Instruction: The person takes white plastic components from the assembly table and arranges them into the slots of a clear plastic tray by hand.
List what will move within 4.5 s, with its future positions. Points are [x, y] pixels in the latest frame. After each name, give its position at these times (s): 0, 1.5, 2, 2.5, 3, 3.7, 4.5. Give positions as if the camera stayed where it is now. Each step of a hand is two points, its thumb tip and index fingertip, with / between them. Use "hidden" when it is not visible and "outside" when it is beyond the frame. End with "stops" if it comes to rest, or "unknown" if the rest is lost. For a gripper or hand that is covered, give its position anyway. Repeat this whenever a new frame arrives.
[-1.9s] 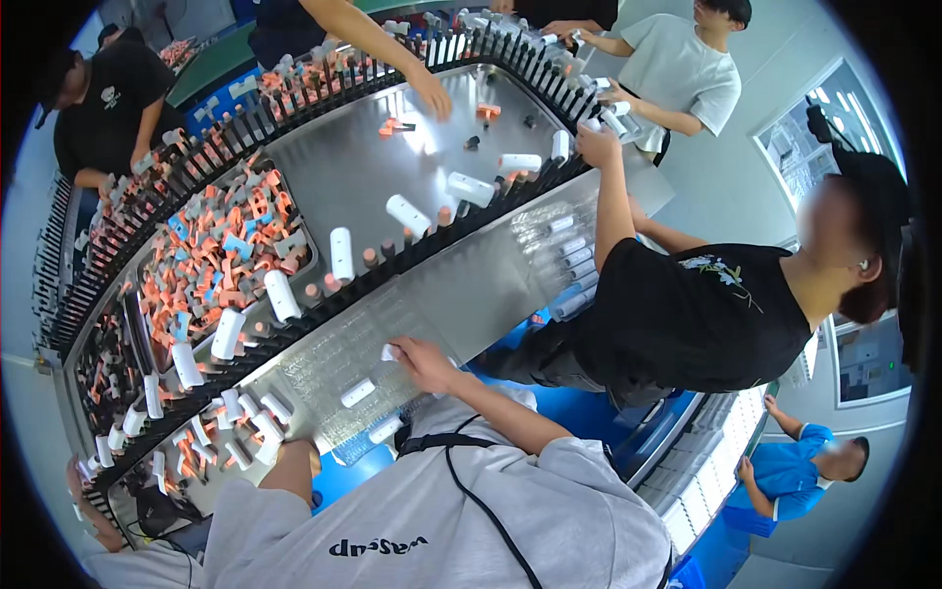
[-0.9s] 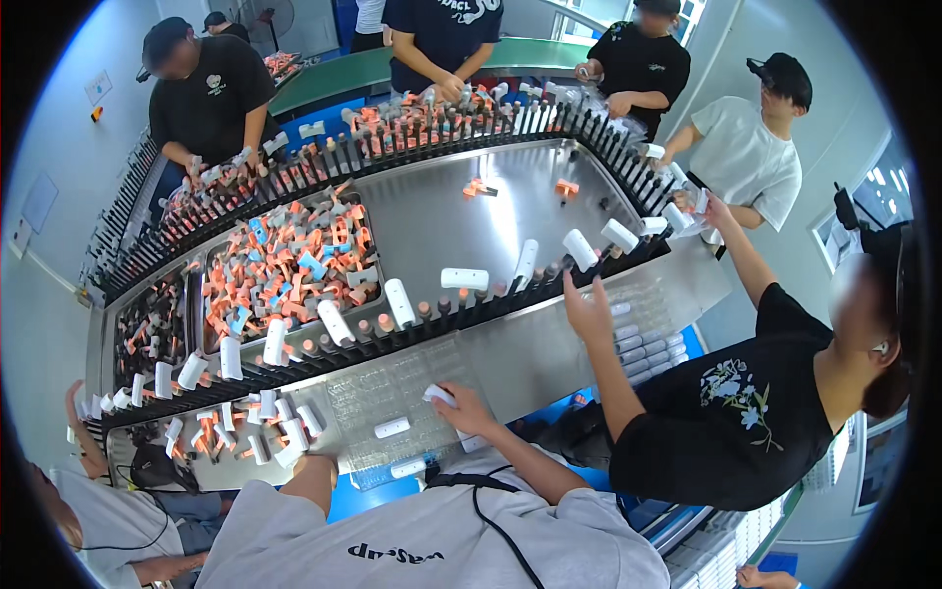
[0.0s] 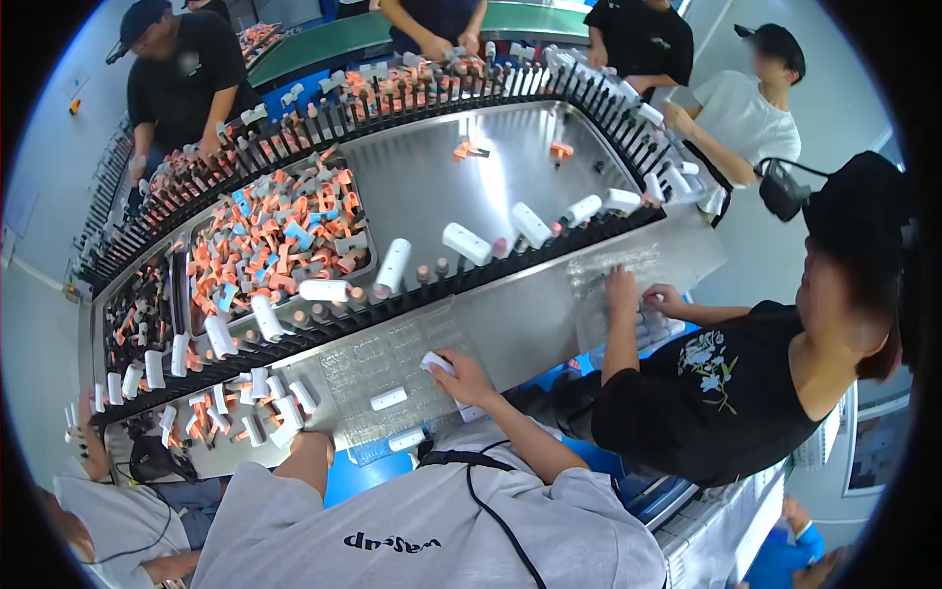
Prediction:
left hand: [300, 415]/[303, 413] [300, 405]/[303, 401] [295, 402]/[298, 396] [292, 400]/[293, 394] [293, 404]/[294, 401] [292, 401]/[293, 396] [304, 445]/[305, 438]

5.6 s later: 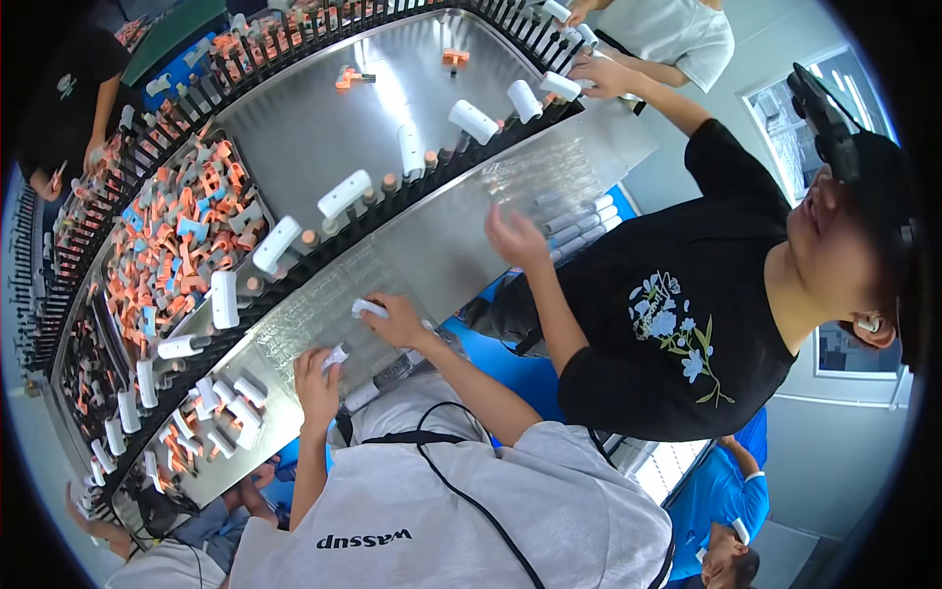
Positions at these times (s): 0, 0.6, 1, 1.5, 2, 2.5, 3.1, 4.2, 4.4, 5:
white plastic component: [369, 311] [363, 313] [466, 375] [462, 358] [456, 333] [429, 340] [417, 347] [369, 338] stops
white plastic component: [334, 358] [309, 345] [300, 343] [305, 348] [345, 372] [433, 414] [337, 361] [307, 350] stops
left hand: [337, 368]/[328, 353] [293, 343]/[295, 338] [280, 347]/[280, 339] [286, 361]/[287, 353] [323, 385]/[337, 371] [409, 444]/[425, 421] [320, 381]/[326, 361] [304, 365]/[301, 363] stops
right hand: [362, 313]/[365, 302] [359, 324]/[361, 309] [459, 366]/[459, 366] [458, 383]/[460, 385] [465, 335]/[450, 323] [439, 333]/[423, 319] [421, 336]/[407, 337] [360, 341]/[368, 344] [358, 346]/[368, 348] [356, 350]/[370, 348]

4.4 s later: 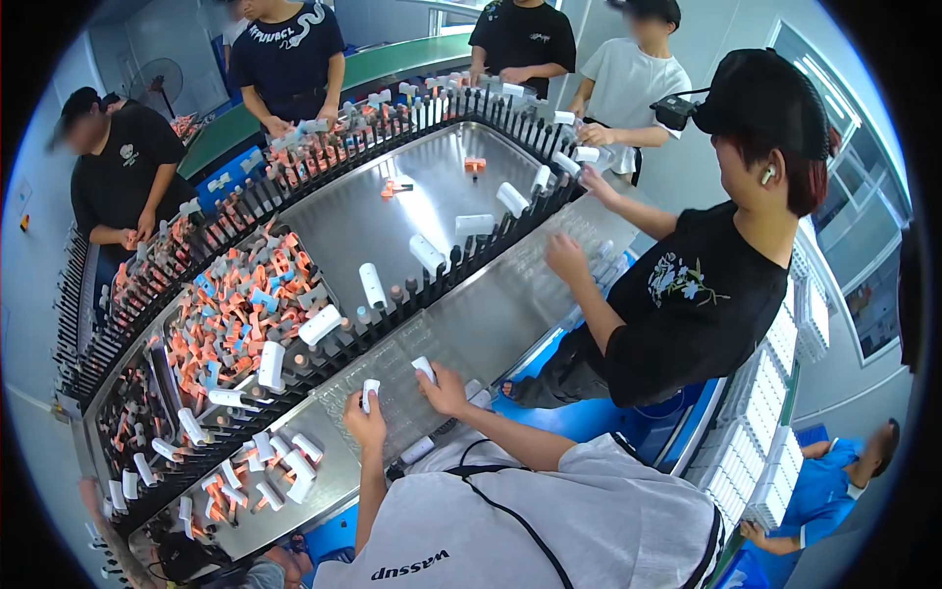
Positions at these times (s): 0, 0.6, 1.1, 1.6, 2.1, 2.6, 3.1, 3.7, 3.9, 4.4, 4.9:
right hand: [418, 372]/[426, 378] [417, 374]/[428, 377] [415, 379]/[426, 375] [414, 389]/[423, 381] stops

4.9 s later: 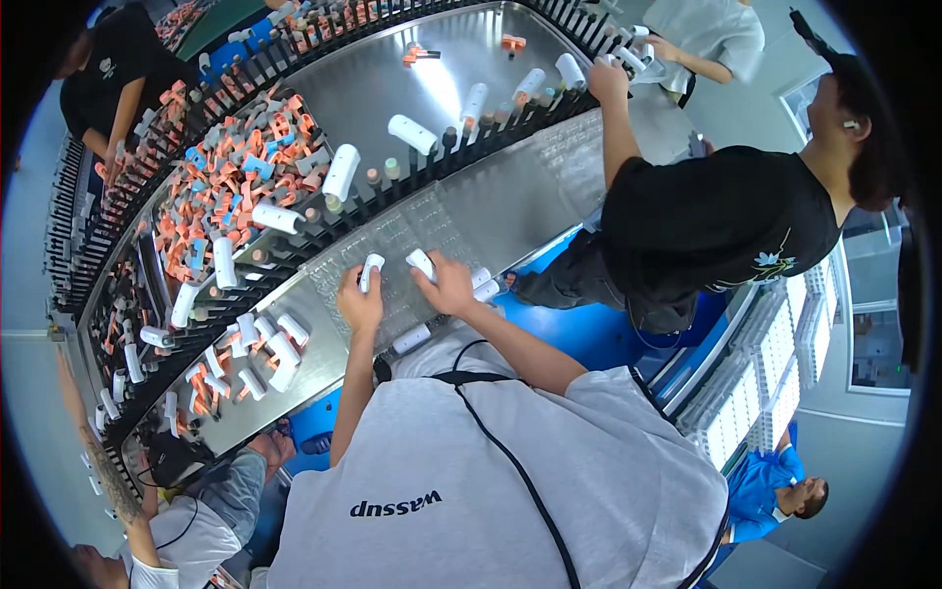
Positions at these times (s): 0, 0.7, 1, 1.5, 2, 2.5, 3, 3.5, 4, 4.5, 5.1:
left hand: [373, 268]/[363, 267] [370, 271]/[361, 271] [373, 270]/[364, 269] [375, 271]/[366, 271] [378, 270]/[369, 270] [374, 269]/[366, 268] [369, 274]/[360, 274] [367, 277]/[356, 276] [368, 272]/[358, 272] [376, 278]/[366, 277] [383, 295]/[371, 283]

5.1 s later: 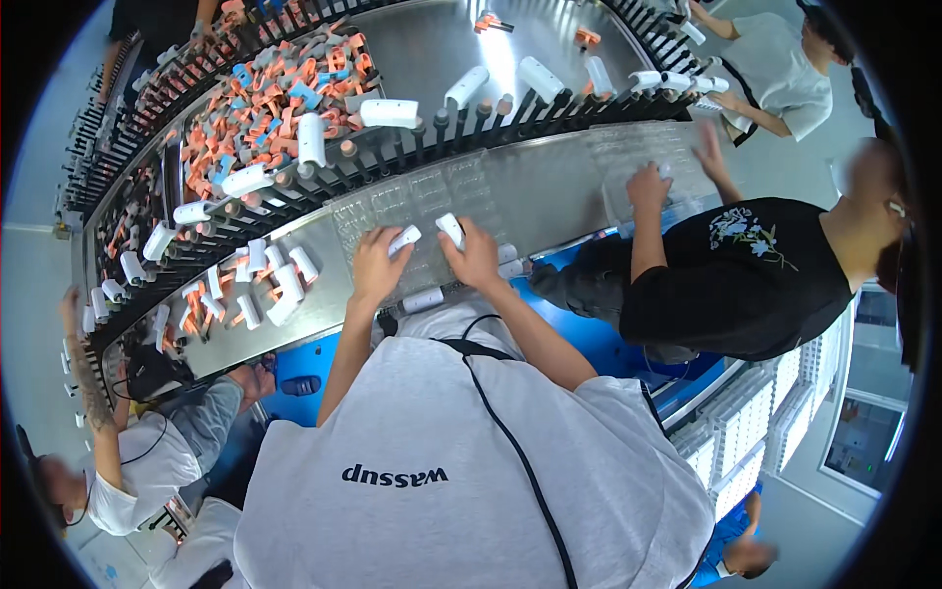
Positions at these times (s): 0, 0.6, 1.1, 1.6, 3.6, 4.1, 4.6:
left hand: [409, 247]/[400, 232] [334, 406]/[331, 362] outside [254, 562]/[230, 528] unknown

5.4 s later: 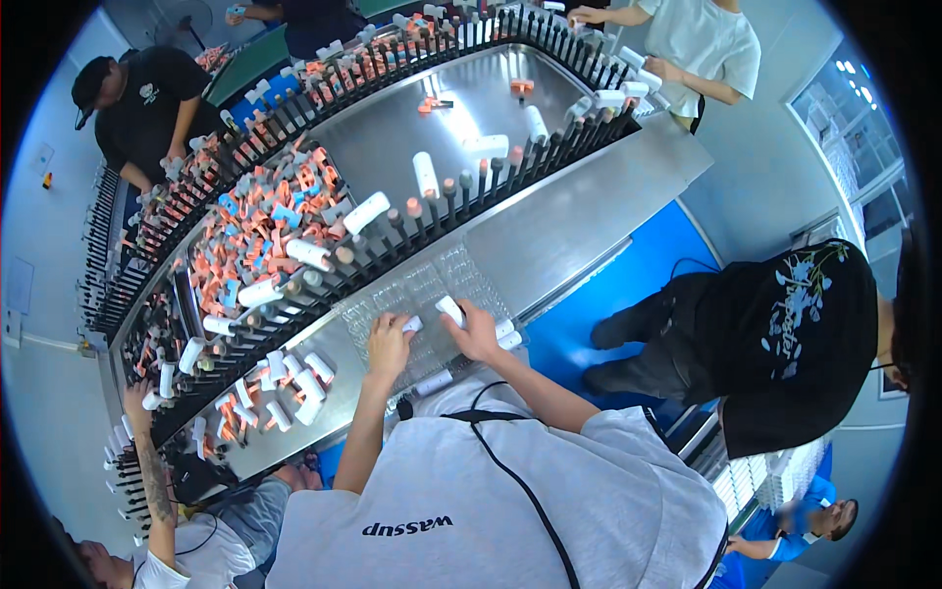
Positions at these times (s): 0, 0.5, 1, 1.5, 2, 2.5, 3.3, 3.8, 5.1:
white plastic component: [450, 311] [512, 292] [528, 291] [486, 272] [474, 296] [456, 288] [450, 290] [448, 290] hidden
white plastic component: [409, 325] [487, 209] [491, 137] [297, 258] hidden hidden hidden hidden hidden
white plastic component: [433, 383] [433, 383] [433, 383] [433, 383] [432, 376] [435, 376] [398, 324] [400, 322] [458, 228]
left hand: [411, 333]/[408, 318] [487, 222]/[479, 191] [497, 152]/[490, 135] [425, 214]/[415, 178] [427, 378]/[420, 372] [433, 382]/[427, 372] [395, 326]/[385, 316] [393, 325]/[383, 318] [446, 246]/[431, 215]
right hand: [444, 316]/[453, 306] [511, 287]/[502, 292] [525, 286]/[516, 289] [482, 272]/[477, 280] [467, 298]/[474, 297] [448, 295]/[455, 286] [442, 297]/[452, 293] [436, 295]/[447, 290] [438, 305]/[446, 294]

